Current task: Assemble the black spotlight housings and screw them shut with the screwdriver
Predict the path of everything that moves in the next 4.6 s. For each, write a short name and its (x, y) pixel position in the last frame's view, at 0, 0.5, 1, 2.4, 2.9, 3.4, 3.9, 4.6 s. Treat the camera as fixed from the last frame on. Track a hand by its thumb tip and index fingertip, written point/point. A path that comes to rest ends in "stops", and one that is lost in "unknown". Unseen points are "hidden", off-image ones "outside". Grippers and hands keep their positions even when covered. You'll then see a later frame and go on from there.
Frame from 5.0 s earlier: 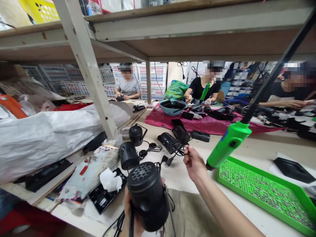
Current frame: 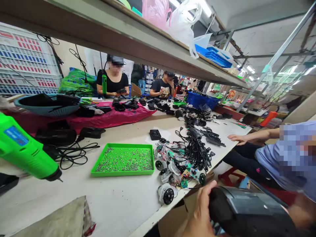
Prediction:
green electric screwdriver: (26, 151) (26, 151) (26, 151) (26, 151) (26, 151) (106, 149) (94, 190) (95, 210)
black spotlight housing: (247, 212) (96, 235) outside outside outside outside outside outside
left hand: outside/(212, 181) outside/(96, 214) unknown

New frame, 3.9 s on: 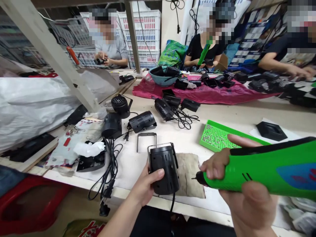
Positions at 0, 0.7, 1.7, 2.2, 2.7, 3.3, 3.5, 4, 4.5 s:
green electric screwdriver: (264, 170) (302, 202) (310, 187) (200, 133) (206, 141) (261, 161) (271, 166) (307, 206) (283, 209)
black spotlight housing: (164, 169) (165, 176) (165, 176) (166, 168) (167, 169) (167, 176) (166, 176) (167, 179) (171, 177)
left hand: (163, 169)/(162, 158) (165, 174)/(161, 160) (166, 174)/(158, 159) (168, 164)/(161, 156) (168, 165)/(161, 155) (171, 169)/(157, 157) (171, 171)/(157, 158) (170, 176)/(160, 158) (175, 176)/(164, 156)

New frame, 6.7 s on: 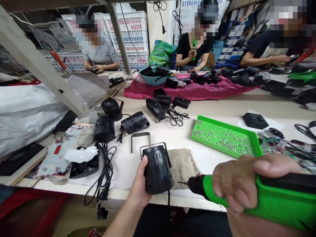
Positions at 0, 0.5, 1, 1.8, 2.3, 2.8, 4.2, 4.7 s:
black spotlight housing: (157, 169) (163, 166) (161, 167) (163, 169) (163, 170) (162, 168) (171, 160) (157, 134)
left hand: (147, 155)/(159, 157) (156, 153)/(158, 149) (154, 153)/(159, 150) (156, 155)/(160, 151) (157, 155)/(156, 149) (155, 154)/(157, 150) (168, 160)/(165, 145) (149, 133)/(155, 128)
right hand: (279, 170)/(270, 175) (238, 203)/(205, 193) unknown

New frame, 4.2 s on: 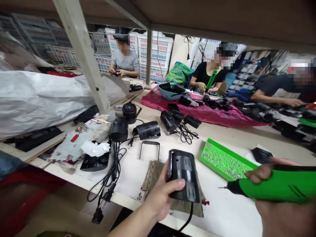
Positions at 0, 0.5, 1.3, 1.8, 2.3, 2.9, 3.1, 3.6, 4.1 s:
black spotlight housing: (183, 176) (172, 147) (182, 176) (183, 185) (184, 184) (177, 179) (177, 180) (178, 181) (176, 191)
black housing cover half: hidden hidden hidden hidden hidden (208, 187) (212, 192) (228, 194) (208, 176)
left hand: (183, 176)/(177, 159) (165, 144)/(170, 141) (168, 166)/(177, 161) (167, 163)/(182, 166) (166, 161)/(184, 165) (165, 159)/(185, 168) (166, 160)/(185, 167) (167, 160)/(184, 168) (166, 165)/(183, 174)

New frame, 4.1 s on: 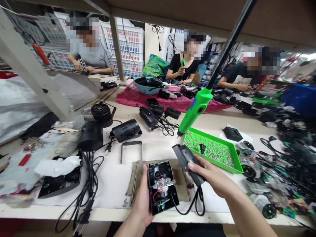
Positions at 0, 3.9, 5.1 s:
black housing cover half: (190, 164) (173, 156) (173, 156)

